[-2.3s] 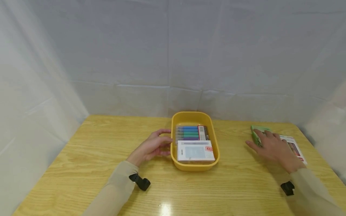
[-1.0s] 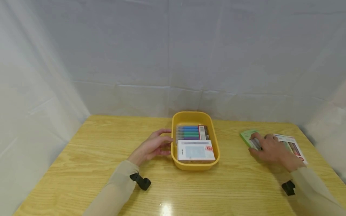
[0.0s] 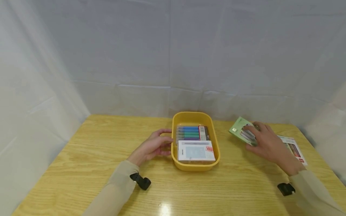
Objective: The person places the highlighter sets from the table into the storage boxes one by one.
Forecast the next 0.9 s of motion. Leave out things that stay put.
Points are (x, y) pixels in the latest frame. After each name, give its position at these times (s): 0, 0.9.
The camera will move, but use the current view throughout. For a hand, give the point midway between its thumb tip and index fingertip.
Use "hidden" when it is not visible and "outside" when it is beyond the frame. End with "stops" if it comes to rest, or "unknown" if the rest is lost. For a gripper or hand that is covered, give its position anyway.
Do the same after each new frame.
green highlighter box with cow print: (245, 132) (227, 122)
right hand: (238, 136) (222, 126)

